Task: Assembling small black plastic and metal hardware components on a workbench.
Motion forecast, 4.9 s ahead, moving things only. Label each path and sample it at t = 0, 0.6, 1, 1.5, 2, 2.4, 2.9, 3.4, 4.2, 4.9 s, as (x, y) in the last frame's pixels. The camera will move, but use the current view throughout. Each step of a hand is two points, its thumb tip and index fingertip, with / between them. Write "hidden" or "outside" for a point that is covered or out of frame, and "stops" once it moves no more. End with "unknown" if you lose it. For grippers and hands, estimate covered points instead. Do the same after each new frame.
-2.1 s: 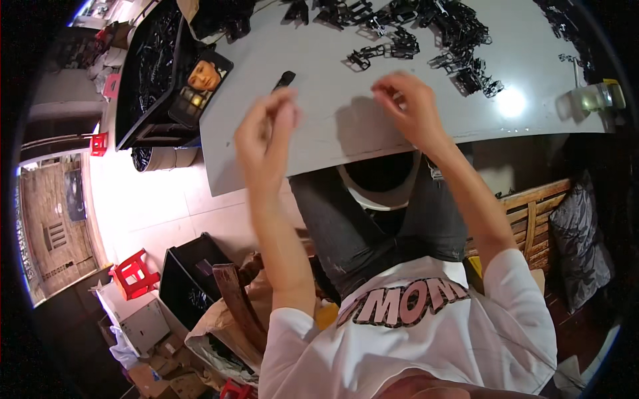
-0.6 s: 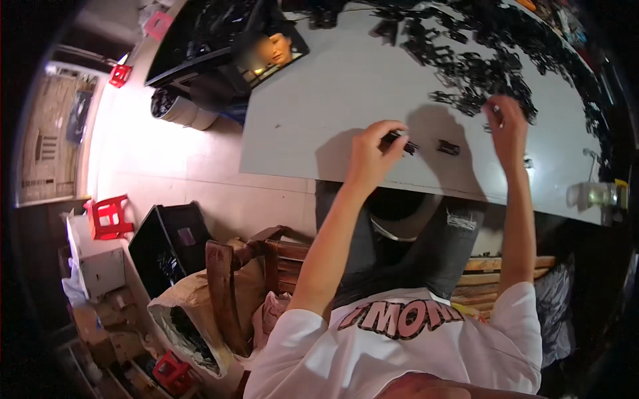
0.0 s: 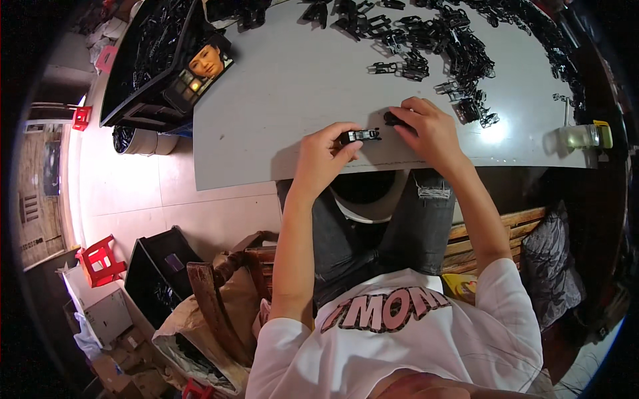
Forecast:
black metal clip: hidden hidden hidden (398, 117) (398, 117) (398, 117) (399, 118) (380, 129) hidden hidden
black plastic latch body: hidden hidden hidden hidden (366, 48) (356, 59) (360, 130) (365, 130) (328, 123) hidden
black plastic latch body: hidden hidden hidden hidden hidden hidden hidden hidden (358, 29) (352, 53)
left hand: (357, 143)/(358, 129) (359, 137)/(357, 118) (357, 135)/(360, 121) (334, 40)/(341, 23) (353, 52)/(352, 35) (346, 67)/(339, 52) (349, 136)/(347, 119) (368, 140)/(368, 120) (338, 88)/(339, 95) (334, 59)/(335, 47)
right hand: (401, 126)/(396, 109) (371, 144)/(363, 122) (368, 136)/(374, 128) (412, 103)/(405, 94) (425, 43)/(426, 30) (427, 105)/(421, 88) (404, 128)/(398, 110) (394, 143)/(383, 121) (394, 85)/(401, 72) (426, 111)/(421, 101)

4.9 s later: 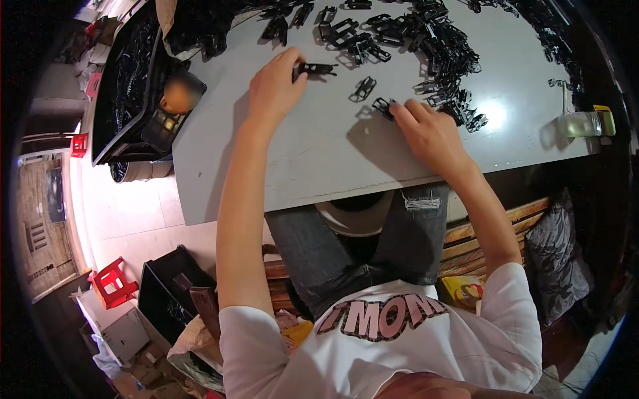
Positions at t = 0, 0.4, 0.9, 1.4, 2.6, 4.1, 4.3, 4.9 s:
black plastic latch body: (316, 69) (322, 147) (325, 161) (346, 178) (340, 179) (355, 207) (370, 220) hidden
black metal clip: (383, 107) (371, 144) (371, 144) (371, 144) (375, 166) hidden hidden hidden
black plastic frame: hidden hidden (415, 114) (403, 119) (376, 161) (381, 202) (395, 215) hidden
left hand: (301, 75)/(300, 63) (310, 156)/(303, 141) (318, 169)/(315, 153) (334, 180)/(334, 165) (340, 189)/(336, 166) (358, 207)/(356, 180) (364, 223)/(363, 201) (338, 180)/(341, 170)
right hand: (404, 120)/(398, 111) (401, 55)/(399, 42) (427, 110)/(429, 108) (403, 123)/(398, 104) (378, 172)/(365, 152) (379, 212)/(383, 189) (379, 228)/(386, 211) (385, 149)/(384, 131)

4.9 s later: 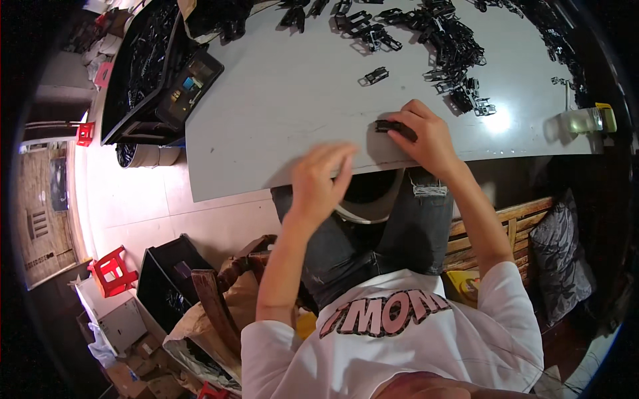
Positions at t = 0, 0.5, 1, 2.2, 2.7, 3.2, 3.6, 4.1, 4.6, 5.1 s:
black metal clip: (387, 127) (386, 128) (386, 128) (386, 128) (389, 127) (390, 128) (355, 136) (377, 166) hidden hidden
black plastic latch body: hidden hidden (287, 32) (306, 75) (306, 75) (286, 73) (333, 133) (360, 164) (338, 176) hidden
black plastic latch body: hidden hidden (311, 22) (330, 80) stops
left hand: (348, 158)/(352, 150) (340, 17)/outside (341, 49)/(338, 33) (318, 120)/(322, 105) (303, 118)/(307, 104) (289, 81)/(282, 80) (331, 125)/(331, 126) (359, 166)/(354, 137) (330, 179)/(332, 164) (375, 89)/(373, 68)
right hand: (394, 132)/(393, 116) (406, 20)/(390, 6) (402, 35)/(384, 25) (441, 122)/(432, 108) (401, 136)/(397, 120) (398, 136)/(398, 122) (368, 146)/(359, 124) (377, 175)/(379, 152) (349, 176)/(358, 160) (409, 130)/(412, 124)

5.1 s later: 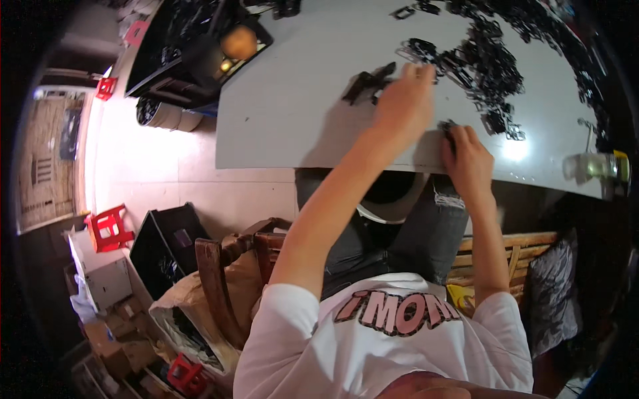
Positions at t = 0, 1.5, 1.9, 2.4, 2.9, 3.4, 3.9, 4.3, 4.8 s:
black metal clip: hidden (441, 105) (428, 133) hidden hidden hidden hidden hidden hidden
black plastic latch body: (356, 87) (357, 84) (369, 123) (402, 133) (416, 146) (362, 152) hidden hidden hidden
black plastic latch body: (381, 74) (381, 74) (381, 74) (381, 74) (381, 74) (381, 74) (381, 74) (381, 74) (392, 66)
black plastic frame: (417, 98) (417, 98) (417, 98) (417, 98) (417, 98) (417, 98) (417, 98) (449, 111) (476, 124)
black plastic frame: hidden (444, 106) (432, 133) (420, 140) (433, 154) hidden hidden hidden hidden
black metal clip: hidden hidden hidden hidden hidden (470, 97) (436, 130) stops
left hand: (423, 93)/(425, 73) (358, 92)/(348, 80) (385, 128)/(379, 97) (405, 136)/(402, 114) (416, 150)/(412, 124) (358, 116)/(358, 121) (378, 99)/(368, 89) (385, 86)/(376, 76) (376, 68)/(377, 65)
right hand: (446, 139)/(450, 134) (449, 114)/(448, 98) (428, 143)/(429, 124) (420, 152)/(419, 132) (418, 171)/(426, 156) (473, 110)/(472, 101) (451, 124)/(451, 111) (421, 97)/(413, 85) (468, 128)/(475, 117)

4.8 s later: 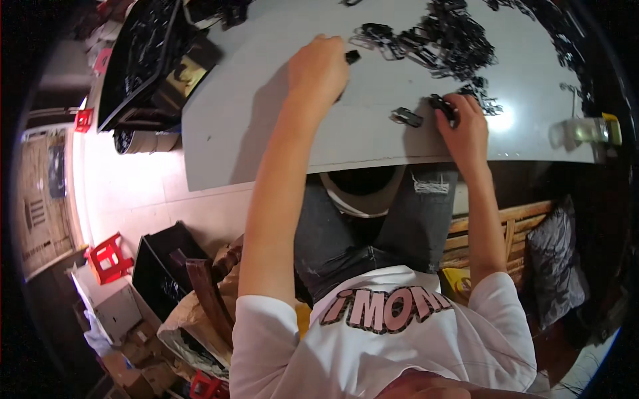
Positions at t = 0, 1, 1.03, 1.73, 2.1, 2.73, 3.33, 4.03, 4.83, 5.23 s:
black plastic latch body: (350, 57) (369, 130) (369, 132) (394, 181) hidden hidden hidden hidden hidden hidden
black plastic frame: (340, 88) (340, 88) (340, 88) (340, 88) (340, 88) (340, 88) (373, 89) (414, 78) stops
black plastic frame: (443, 108) (397, 132) (396, 133) (413, 182) hidden hidden hidden hidden hidden hidden
black metal clip: (406, 118) (390, 130) (390, 131) hidden hidden hidden hidden hidden hidden hidden
black plastic frame: hidden hidden hidden hidden hidden (429, 56) (446, 115) (426, 100) stops
left hand: (335, 61)/(336, 58) (371, 137)/(373, 117) (371, 137)/(374, 118) (392, 183)/(400, 155) (381, 186)/(388, 167) (363, 153)/(369, 143) (368, 100)/(369, 76) (392, 68)/(399, 46) outside outside
right hand: (442, 110)/(448, 98) (399, 140)/(392, 120) (400, 141)/(392, 120) (399, 194)/(406, 181) (438, 115)/(437, 106) (427, 64)/(436, 53) (447, 123)/(444, 105) (429, 111)/(427, 94) (429, 118)/(427, 98) (432, 119)/(429, 97)

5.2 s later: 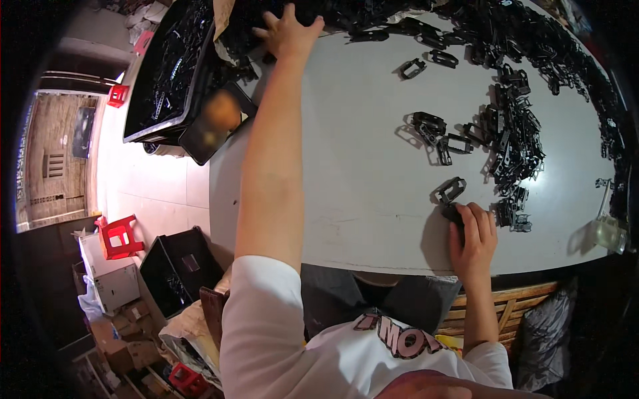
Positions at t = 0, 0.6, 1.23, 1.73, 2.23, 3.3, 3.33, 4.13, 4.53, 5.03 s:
bunch of black plastic parts: (290, 25) (314, 39) (335, 133) (337, 160) stops
left hand: (325, 20)/(291, 2) (342, 40)/(320, 19) (370, 157)/(356, 130) (333, 253)/(293, 209) outside outside outside outside outside outside
right hand: (458, 223)/(461, 205) (460, 219)/(464, 202) (460, 208)/(466, 191) (352, 310)/(346, 306) (317, 324)/(317, 326) (322, 321)/(322, 321) (321, 320)/(320, 320) (332, 327)/(333, 328) (338, 331)/(337, 330) (338, 329)/(337, 328)

